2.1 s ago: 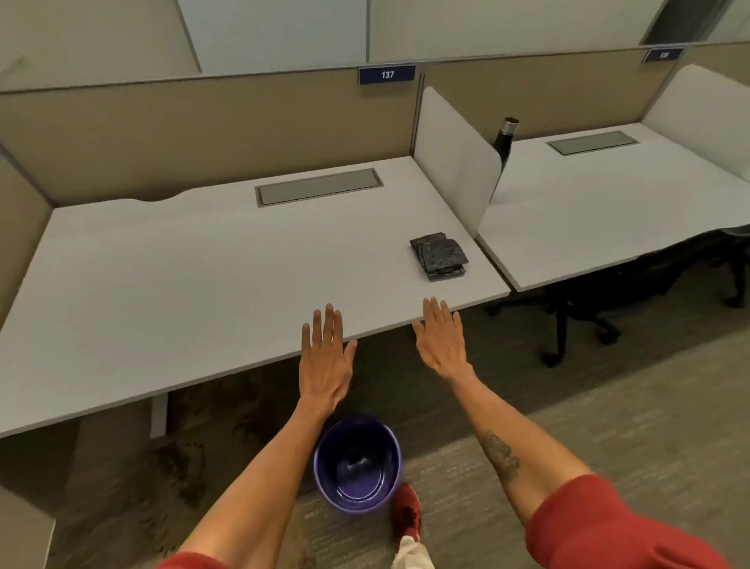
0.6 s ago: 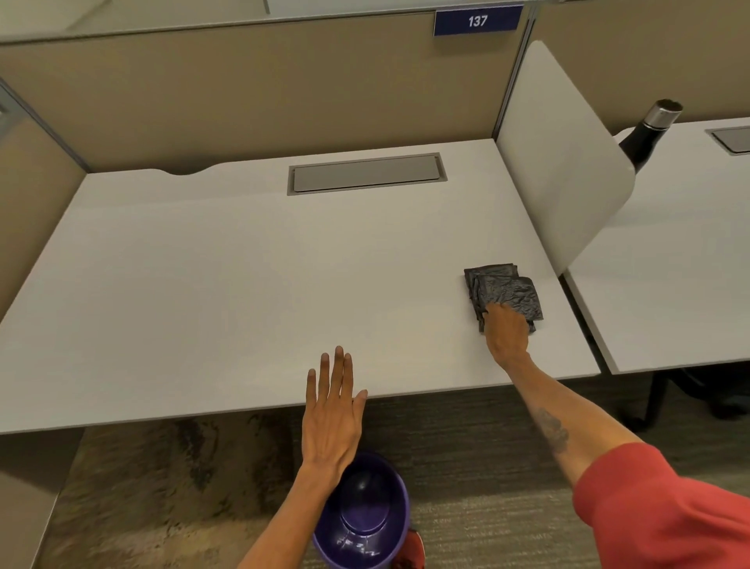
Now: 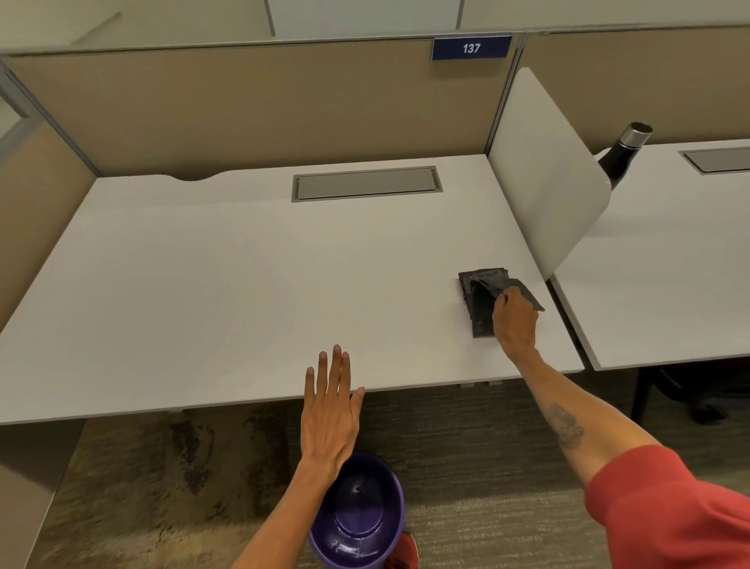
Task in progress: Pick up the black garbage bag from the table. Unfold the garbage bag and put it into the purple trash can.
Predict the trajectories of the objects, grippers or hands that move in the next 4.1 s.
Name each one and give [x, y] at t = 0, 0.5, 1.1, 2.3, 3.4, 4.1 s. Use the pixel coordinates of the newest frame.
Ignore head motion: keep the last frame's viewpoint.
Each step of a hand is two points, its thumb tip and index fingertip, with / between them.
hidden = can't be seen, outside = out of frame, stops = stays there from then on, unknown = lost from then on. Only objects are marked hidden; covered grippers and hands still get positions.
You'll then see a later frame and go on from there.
black garbage bag: [506, 292] [477, 311] [407, 448] outside outside outside
left hand: [358, 387]/[339, 359] [351, 418]/[331, 377] [293, 538]/[292, 461] [227, 557]/[251, 551] outside/[310, 568] outside
right hand: [508, 297]/[506, 304] [534, 321]/[528, 324] [433, 449]/[432, 443] [345, 566]/[337, 565] outside/[335, 566] [334, 543]/[338, 540]

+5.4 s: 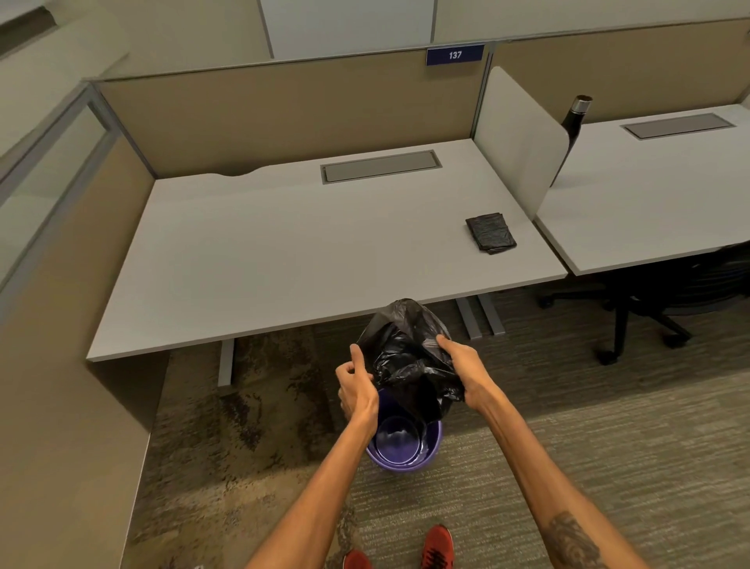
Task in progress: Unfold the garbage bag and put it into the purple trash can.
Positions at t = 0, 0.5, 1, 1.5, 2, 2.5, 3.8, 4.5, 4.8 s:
black garbage bag: [410, 355] [421, 365] [398, 375] [403, 376] [408, 383] [443, 387] [423, 426] [410, 402] [406, 409]
left hand: [355, 348]/[362, 368] [380, 374]/[375, 368] [342, 384]/[349, 385] [348, 404]/[329, 375] [367, 415]/[351, 361] [386, 428]/[371, 373] [401, 441]/[383, 403] [372, 419]/[368, 387] [367, 413]/[367, 402]
right hand: [435, 339]/[423, 349] [456, 349]/[447, 354] [460, 369]/[448, 375] [475, 376]/[471, 362] [446, 403]/[450, 372] [496, 384]/[506, 367] [446, 433]/[444, 412] [449, 408]/[458, 370] [437, 408]/[440, 386]

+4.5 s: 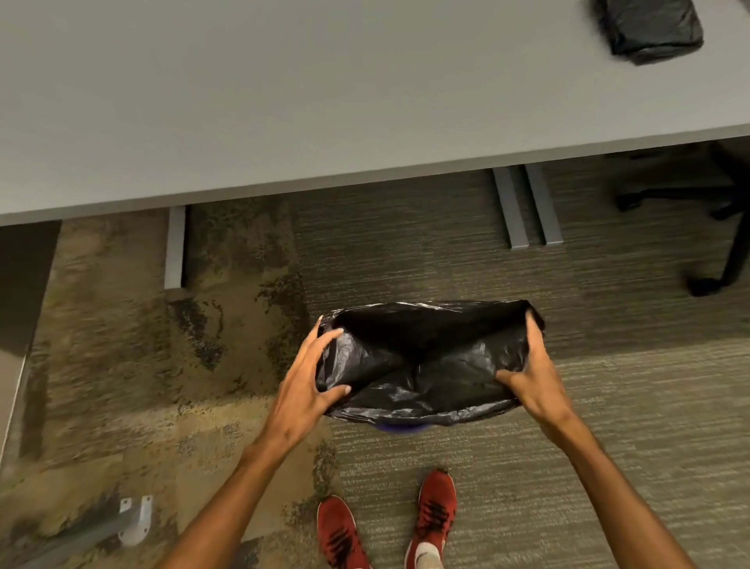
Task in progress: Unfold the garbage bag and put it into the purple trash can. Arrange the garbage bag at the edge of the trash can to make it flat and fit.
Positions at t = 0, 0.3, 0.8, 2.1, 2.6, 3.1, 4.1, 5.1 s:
black garbage bag: [424, 361] [414, 366] [418, 353] [401, 367] [399, 372] [400, 379] [398, 379] [399, 387]
left hand: [350, 388]/[345, 330] [345, 368]/[346, 350] [370, 378]/[343, 328] [356, 391]/[337, 359] [361, 425]/[335, 393] [368, 430]/[343, 393] [347, 408]/[331, 373] [361, 428]/[333, 393]
right hand: [495, 375]/[521, 308] [469, 368]/[478, 331] [470, 375]/[489, 333] [452, 406]/[468, 377] [449, 420]/[454, 396] [453, 417]/[458, 399] [460, 399]/[466, 382] [452, 416]/[466, 395]

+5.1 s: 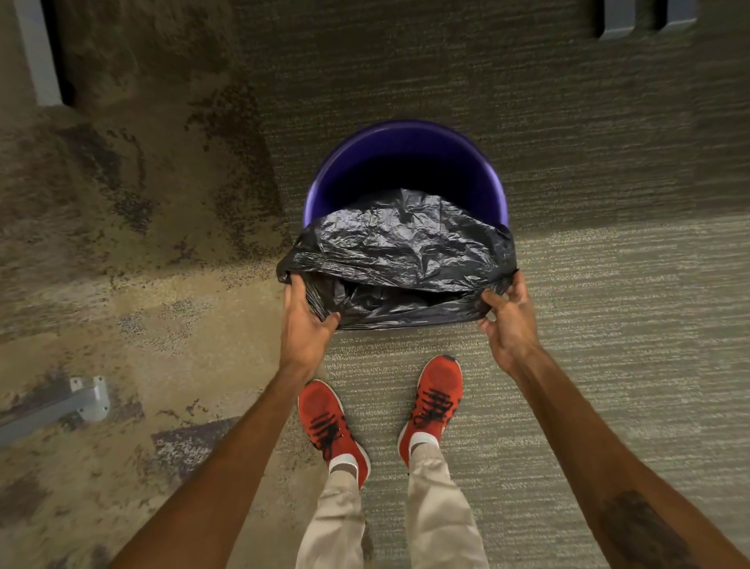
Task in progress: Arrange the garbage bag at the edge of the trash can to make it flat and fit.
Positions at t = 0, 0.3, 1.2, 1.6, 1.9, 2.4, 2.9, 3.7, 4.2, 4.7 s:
black garbage bag: [401, 258] [402, 253] [394, 251] [389, 243] [389, 245] [398, 251] [405, 254] [403, 244] stops
left hand: [340, 317]/[296, 266] [330, 299]/[299, 250] [312, 283]/[274, 267] [363, 300]/[360, 314] [350, 310]/[344, 310] [358, 313]/[354, 314] [342, 312]/[352, 323] [309, 270]/[311, 264] [292, 231]/[289, 225] [299, 180]/[293, 172]
right hand: [481, 302]/[505, 271] [492, 293]/[525, 260] [510, 278]/[503, 275] [481, 265]/[496, 235] [490, 255]/[496, 245] [424, 306]/[414, 323] [472, 300]/[470, 308] [504, 254]/[502, 248] [515, 220]/[523, 208] [487, 235]/[480, 204]

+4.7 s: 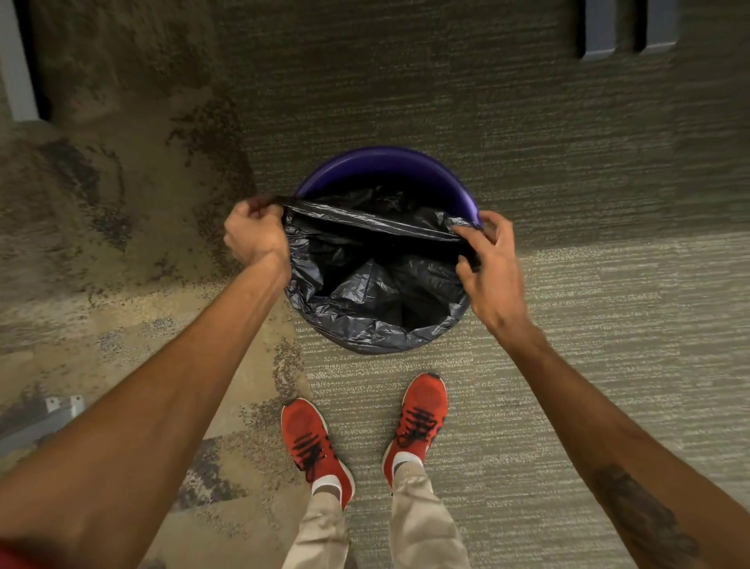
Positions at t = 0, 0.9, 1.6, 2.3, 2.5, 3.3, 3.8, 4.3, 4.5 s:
black garbage bag: [380, 270] [384, 265] [387, 261] [384, 258] [386, 260] [386, 263] [388, 259] stops
left hand: [274, 207]/[268, 199] [323, 193]/[332, 168] [326, 153]/[329, 152] [336, 151]/[340, 148] [329, 147]/[340, 148] [345, 172]/[344, 168] [346, 159]/[347, 161] [351, 147]/[348, 153] [347, 145]/[345, 153]
right hand: [464, 262]/[457, 232] [480, 200]/[470, 191] [444, 187]/[444, 191] [445, 174]/[443, 176] [451, 170]/[444, 173] [434, 189]/[435, 187] [445, 178]/[440, 181] [458, 160]/[450, 167] [447, 158]/[442, 165]

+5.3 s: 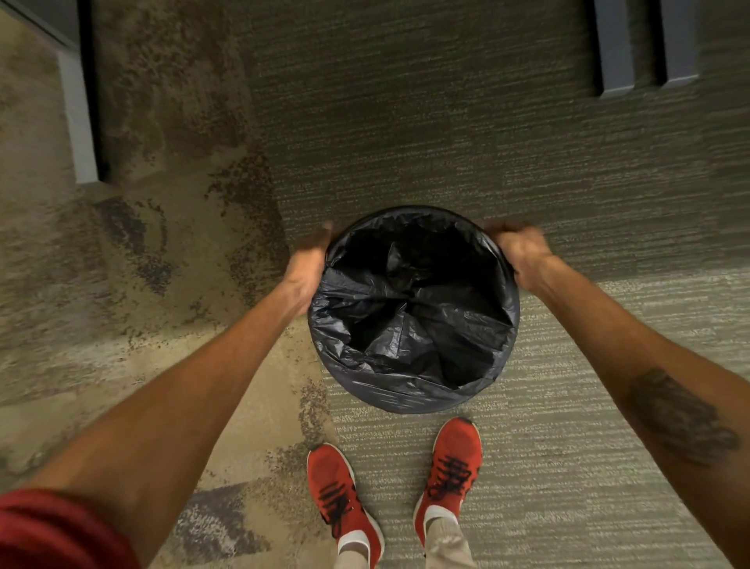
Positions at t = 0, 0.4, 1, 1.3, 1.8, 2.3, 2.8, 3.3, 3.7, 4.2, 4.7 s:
black garbage bag: [414, 309] [406, 307] [407, 305] [407, 302] [406, 301] [407, 297] [408, 298] [408, 294] [409, 295] [410, 296] [410, 301]
left hand: [328, 225]/[338, 255] [291, 308]/[308, 316] [347, 393]/[353, 386] [389, 404]/[387, 395] [386, 404]/[379, 393] [384, 404]/[385, 394] [378, 404]/[382, 394] [415, 333]/[414, 298] [409, 347]/[390, 322] [407, 320]/[395, 282] [353, 353]/[310, 340]
right hand: [484, 232]/[480, 232] [510, 280]/[505, 275] [498, 315]/[502, 297] [405, 373]/[396, 365] [404, 382]/[403, 365] [407, 404]/[391, 387] [410, 410]/[401, 385] [444, 334]/[430, 307] [432, 319]/[430, 295] [435, 291]/[434, 261] [473, 354]/[488, 327]

